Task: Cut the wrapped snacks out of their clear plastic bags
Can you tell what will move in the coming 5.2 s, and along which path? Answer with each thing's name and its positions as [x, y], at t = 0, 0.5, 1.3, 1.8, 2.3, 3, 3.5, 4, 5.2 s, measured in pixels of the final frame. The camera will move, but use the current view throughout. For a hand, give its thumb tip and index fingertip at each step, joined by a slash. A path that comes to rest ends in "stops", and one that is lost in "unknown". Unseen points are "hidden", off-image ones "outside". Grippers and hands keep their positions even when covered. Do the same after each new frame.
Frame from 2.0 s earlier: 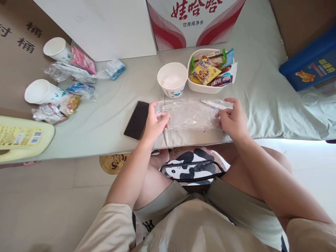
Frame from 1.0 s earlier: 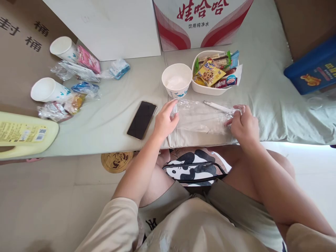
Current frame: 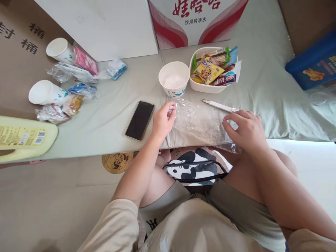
clear plastic wrap: [202, 123] [204, 125] [206, 127] [208, 134] [199, 125] [201, 148] [188, 115] [197, 113] [194, 125]
left hand: [174, 111]/[176, 105] [176, 111]/[177, 102] [179, 116]/[182, 108] [179, 115]/[186, 110] [166, 108]/[167, 101] [183, 112]/[173, 108] [172, 97]/[169, 91] [187, 112]/[187, 110] [184, 124]/[185, 117]
right hand: [226, 122]/[222, 121] [230, 128]/[228, 130] [231, 133]/[226, 118] [226, 139]/[221, 127] [225, 133]/[223, 129] [196, 127]/[194, 111] [197, 122]/[200, 122] [205, 111]/[207, 111] [198, 119]/[201, 105]

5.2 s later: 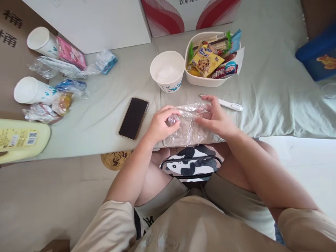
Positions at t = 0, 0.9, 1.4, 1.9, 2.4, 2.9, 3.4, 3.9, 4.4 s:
clear plastic wrap: [189, 124] [189, 120] [196, 108] [207, 106] [183, 106] [178, 95] [173, 86] [169, 78] [169, 78]
left hand: [179, 123]/[180, 115] [176, 113]/[175, 109] [180, 113]/[176, 101] [209, 106]/[206, 103] [192, 97]/[178, 103] [175, 84]/[176, 80] [170, 83]/[176, 74] [101, 75]/[96, 73] [124, 64]/[110, 53]
right hand: [194, 118]/[198, 102] [201, 108]/[201, 109] [205, 108]/[212, 101] [210, 105]/[211, 107] [203, 110]/[205, 113] [190, 115]/[189, 117] [185, 118]/[184, 120] stops

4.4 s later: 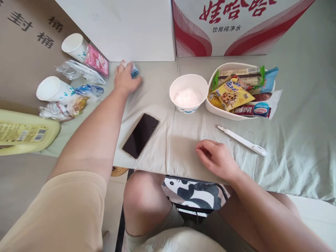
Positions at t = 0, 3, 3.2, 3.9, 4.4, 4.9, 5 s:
clear plastic wrap: [130, 69] [185, 128] [191, 133] [200, 137] [208, 142] [193, 141] [192, 141]
bunch of blue snack packets: [134, 71] [200, 136] [204, 139] [198, 136] [205, 141] [193, 140] [192, 140]
white paper bowl with blue print: [188, 93] [188, 93] [188, 93] [188, 93] [188, 93] [192, 102] [190, 98]
right hand: [198, 150]/[197, 154] [206, 146]/[213, 134] [213, 151]/[217, 137] [199, 156]/[214, 144] [208, 150]/[214, 136] [215, 119]/[206, 129] [212, 120]/[201, 128]

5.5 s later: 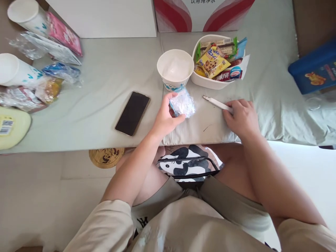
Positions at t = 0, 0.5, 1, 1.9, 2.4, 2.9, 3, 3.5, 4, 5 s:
clear plastic wrap: [182, 104] [182, 103] [163, 91] [191, 115] [192, 109] [192, 109] [194, 109] [195, 115] [187, 121] [196, 117]
bunch of blue snack packets: [181, 103] [181, 102] [162, 91] [190, 115] [195, 108] [195, 107] [194, 104] [192, 108] [194, 112] [223, 57]
white utility knife: [223, 106] [198, 112] [201, 117] [226, 103] stops
left hand: [186, 116]/[177, 96] [185, 115]/[178, 92] [176, 102]/[149, 79] [190, 116]/[184, 100] [168, 105]/[161, 90] [168, 109]/[167, 111] [170, 117]/[168, 120] [179, 119]/[175, 104] [184, 108]/[181, 111] [176, 105]/[176, 108]
right hand: [225, 111]/[223, 107] [201, 118]/[202, 126] [206, 121]/[204, 122] [200, 123]/[197, 111] [232, 107]/[226, 108] [224, 112]/[219, 113] [223, 119]/[218, 121] [206, 118]/[200, 112] [198, 119]/[192, 105] [227, 62]/[225, 41]

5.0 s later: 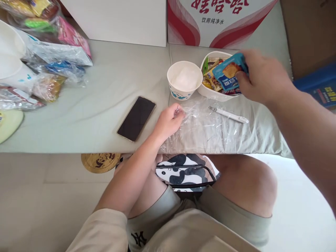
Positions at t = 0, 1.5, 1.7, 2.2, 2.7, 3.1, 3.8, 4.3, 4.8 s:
clear plastic wrap: [202, 126] [200, 130] [197, 130] [196, 129] [203, 129] [206, 128] [208, 134] [200, 134] [197, 135]
bunch of blue snack packets: [230, 72] [221, 83] stops
left hand: [182, 113]/[183, 116] [187, 115]/[187, 115] [175, 102]/[172, 103] [200, 165]/[211, 155] [192, 134]/[195, 139] [187, 145]/[197, 135] [175, 110]/[173, 113] [174, 109]/[170, 114] [172, 112]/[170, 106]
right hand: [234, 77]/[233, 59] [211, 163]/[202, 148] [211, 161]/[203, 147] [217, 150]/[212, 135] [218, 178]/[214, 144] [238, 136]/[233, 140] [253, 123]/[239, 131] [229, 144]/[231, 146] [225, 152]/[225, 143]

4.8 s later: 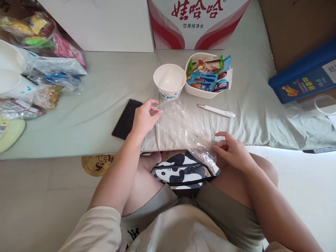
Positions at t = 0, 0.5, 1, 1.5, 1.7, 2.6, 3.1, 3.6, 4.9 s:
clear plastic wrap: [186, 132] [189, 135] [194, 139] [186, 131] [210, 130] [190, 117] [188, 117] [186, 125] [191, 120]
left hand: [161, 112]/[159, 106] [159, 115]/[163, 107] [167, 121]/[171, 113] [166, 116]/[160, 102] [158, 105]/[161, 95] [188, 120]/[186, 118] [175, 115]/[173, 118] [176, 118]/[171, 113] [173, 111]/[172, 113]
right hand: [214, 146]/[214, 138] [224, 141]/[224, 134] [188, 128]/[189, 109] [186, 129]/[193, 130] [204, 120]/[208, 124] [197, 114]/[197, 112] [199, 114]/[199, 123] [204, 111]/[200, 110] [204, 107]/[203, 114]

